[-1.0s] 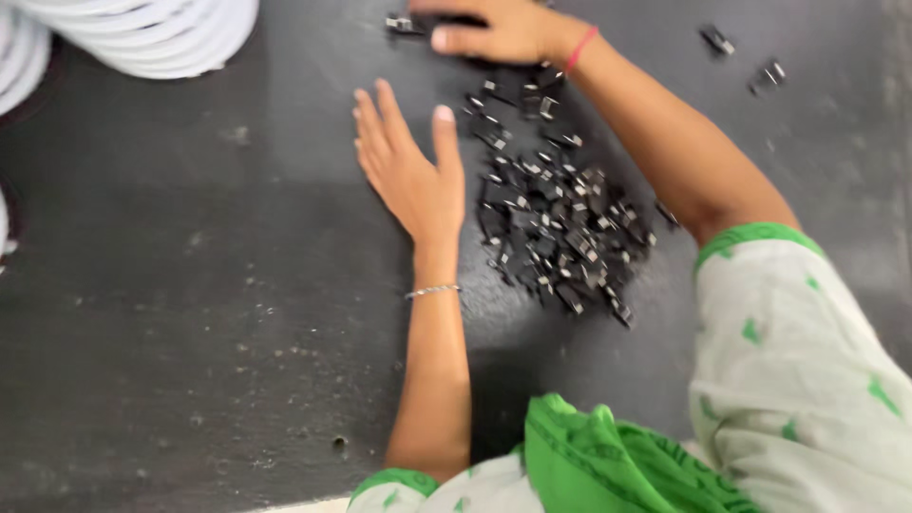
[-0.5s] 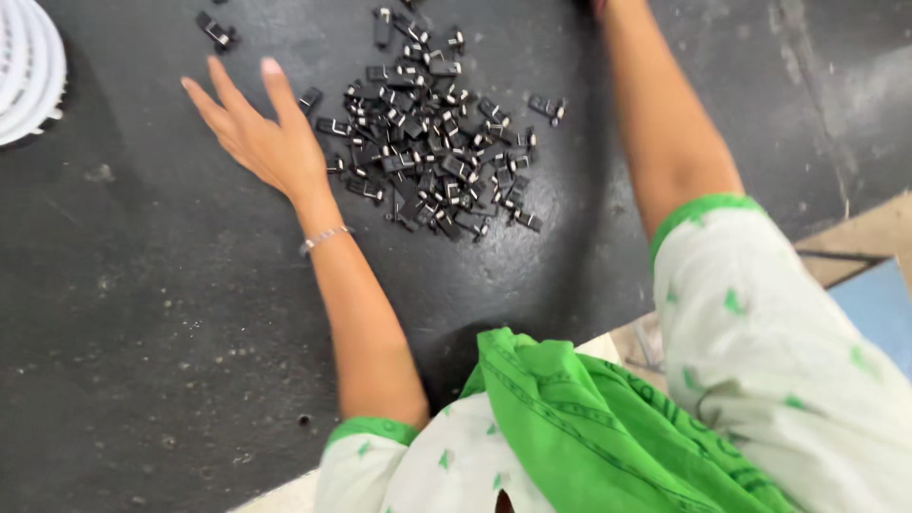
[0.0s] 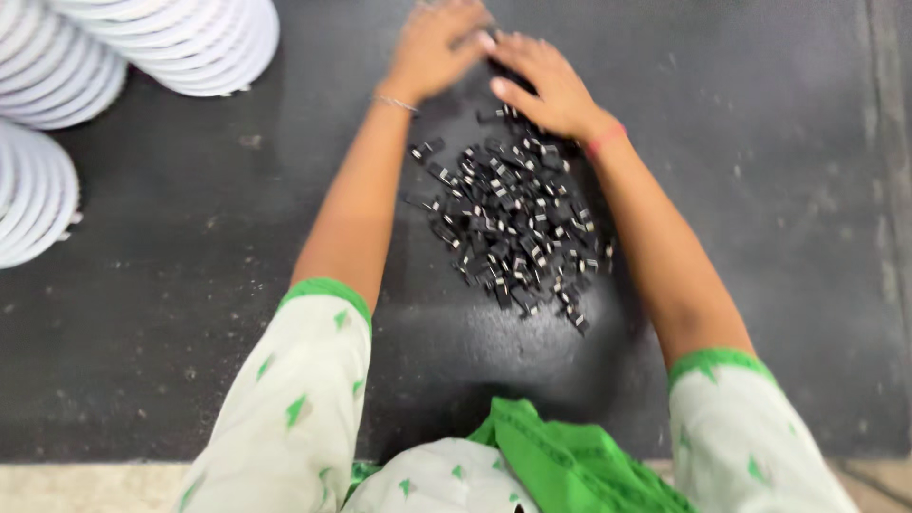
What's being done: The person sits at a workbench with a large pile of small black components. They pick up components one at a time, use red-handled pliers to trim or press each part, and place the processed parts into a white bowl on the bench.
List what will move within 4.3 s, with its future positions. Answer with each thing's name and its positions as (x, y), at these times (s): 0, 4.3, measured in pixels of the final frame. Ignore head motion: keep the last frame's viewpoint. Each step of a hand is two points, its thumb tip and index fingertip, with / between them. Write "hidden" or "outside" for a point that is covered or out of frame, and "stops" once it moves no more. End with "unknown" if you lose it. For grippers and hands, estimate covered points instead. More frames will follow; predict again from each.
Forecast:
pile of small black components: (513, 214) (558, 244)
left hand: (501, 38)/(495, 13) (459, 153)/(457, 148)
right hand: (495, 88)/(488, 45) (547, 261)/(562, 227)

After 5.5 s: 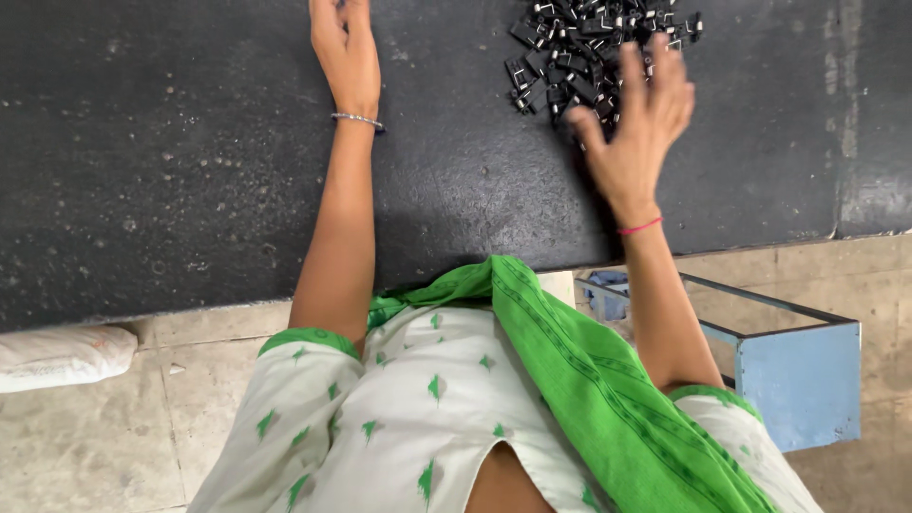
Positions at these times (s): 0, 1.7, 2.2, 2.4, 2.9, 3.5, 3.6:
pile of small black components: (596, 54) (345, 59) (329, 65) (305, 62) (294, 65) (303, 57) (303, 55)
left hand: outside (463, 194)/(432, 107) (396, 141)/(375, 88) (357, 146)/(326, 87) (453, 129)/(447, 97) outside outside

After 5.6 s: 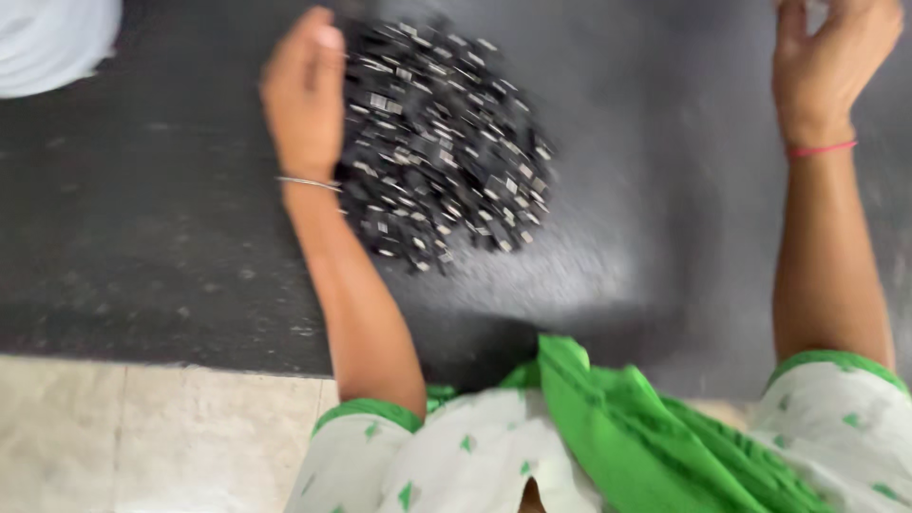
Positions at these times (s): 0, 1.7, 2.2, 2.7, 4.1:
left hand: (322, 34)/(318, 15) (315, 48)/(304, 73) unknown

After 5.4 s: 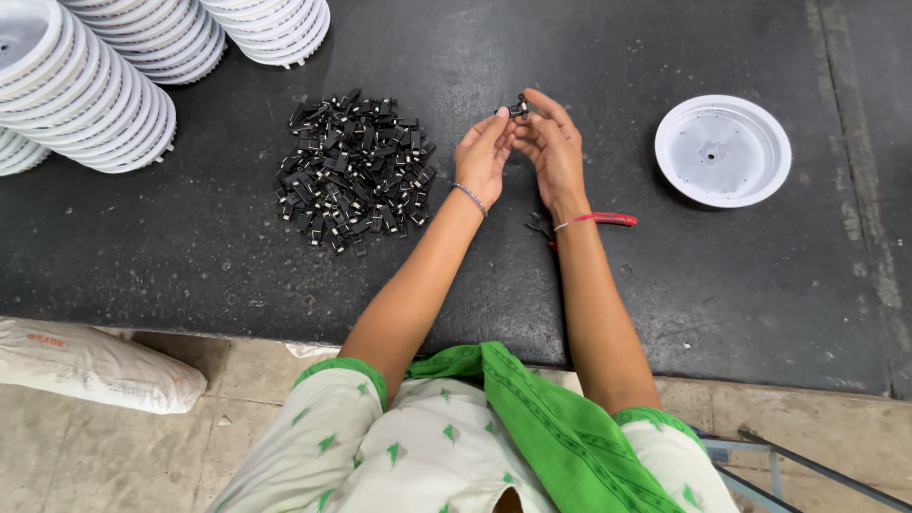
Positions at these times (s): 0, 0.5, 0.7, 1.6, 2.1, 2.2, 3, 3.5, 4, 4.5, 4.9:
small black component: (517, 110) (516, 112) (513, 114) (505, 139) (506, 142) (508, 142) (471, 138) (491, 143) (487, 154) (483, 147) (490, 144)
left hand: (506, 101)/(504, 104) (506, 103)/(503, 107) (503, 106)/(500, 108) (502, 143)/(500, 128) (498, 136)/(500, 131) (502, 139)/(503, 131) (472, 127)/(479, 120) (486, 132)/(491, 123) (494, 131)/(498, 129) (500, 129)/(506, 125) (508, 132)/(515, 124)
right hand: (535, 111)/(529, 83) (534, 113)/(526, 87) (532, 115)/(521, 91) (518, 135)/(516, 135) (520, 137)/(517, 132) (518, 137)/(517, 133) (591, 101)/(589, 96) (593, 113)/(583, 109) (559, 120)/(553, 115) (525, 139)/(528, 130) (562, 258)/(588, 211)

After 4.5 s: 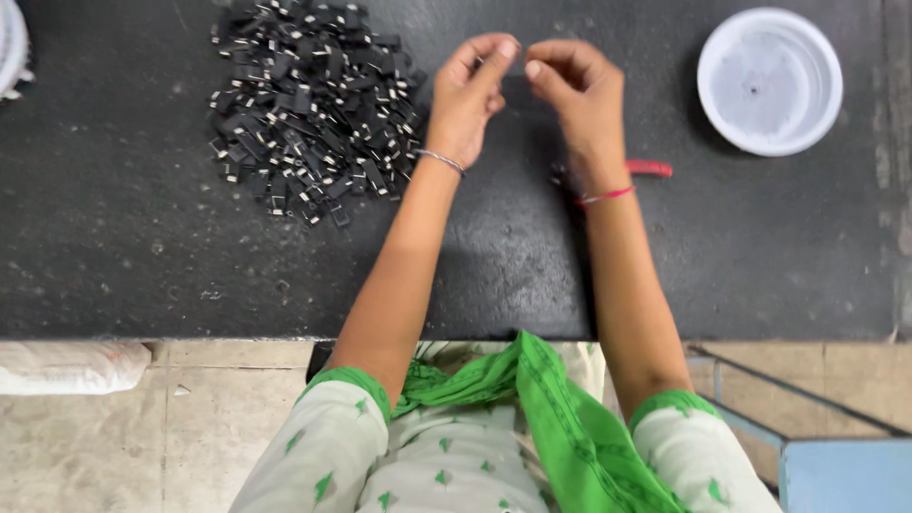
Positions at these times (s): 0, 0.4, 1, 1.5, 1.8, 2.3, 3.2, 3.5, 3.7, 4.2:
red-handled pliers: (606, 177) (596, 192) (547, 86) (551, 98) (551, 100) (551, 99) (547, 100) (547, 101) (547, 103) (556, 100)
left hand: (505, 50)/(509, 44) (513, 54)/(519, 43) (506, 61)/(511, 57) (510, 67)/(513, 65) stops
right hand: (538, 65)/(540, 52) (576, 214)/(610, 158) (528, 101)/(551, 53) (527, 122)/(547, 69) (525, 123)/(545, 70) (526, 124)/(546, 72) (525, 120)/(544, 72) (526, 120)/(545, 76) (526, 122)/(545, 78) (533, 108)/(555, 70)

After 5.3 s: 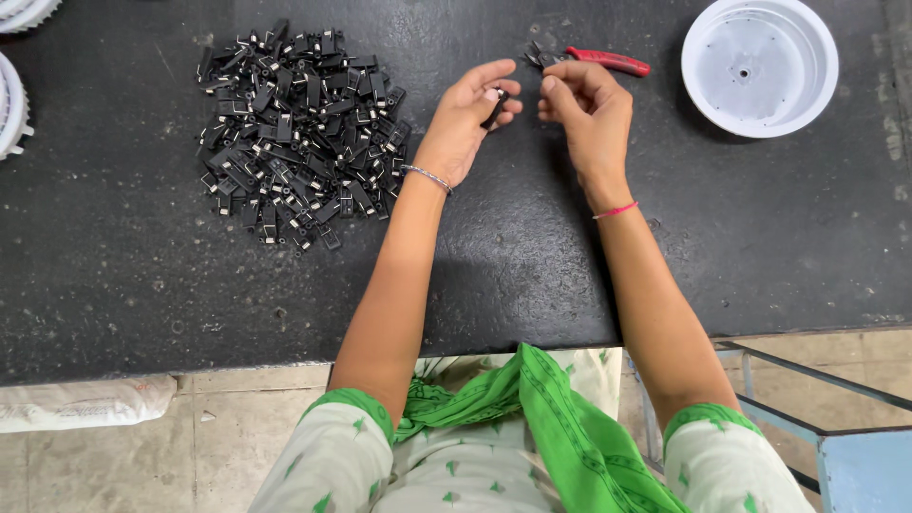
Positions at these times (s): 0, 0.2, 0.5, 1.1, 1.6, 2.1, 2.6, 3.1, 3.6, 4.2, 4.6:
small black component: (494, 108) (503, 100) (505, 99) (517, 96) (521, 98) (507, 86) (517, 95) (514, 97) (533, 78) (505, 74) (509, 78)
left hand: (499, 87)/(510, 62) (501, 87)/(507, 60) (499, 84)/(505, 63) (512, 86)/(512, 63) (521, 89)/(515, 62) (510, 76)/(496, 43) (519, 87)/(509, 55) (518, 91)/(516, 57) (510, 65)/(503, 30) (497, 76)/(489, 49) (506, 81)/(499, 44)
right hand: (551, 80)/(550, 71) (546, 86)/(544, 70) (540, 90)/(543, 75) (538, 90)/(543, 80) (539, 94)/(546, 90) (537, 91)/(540, 79) (537, 95)/(544, 89) (534, 96)/(537, 96) (551, 76)/(551, 73) (534, 91)/(536, 77) (531, 94)/(529, 89)

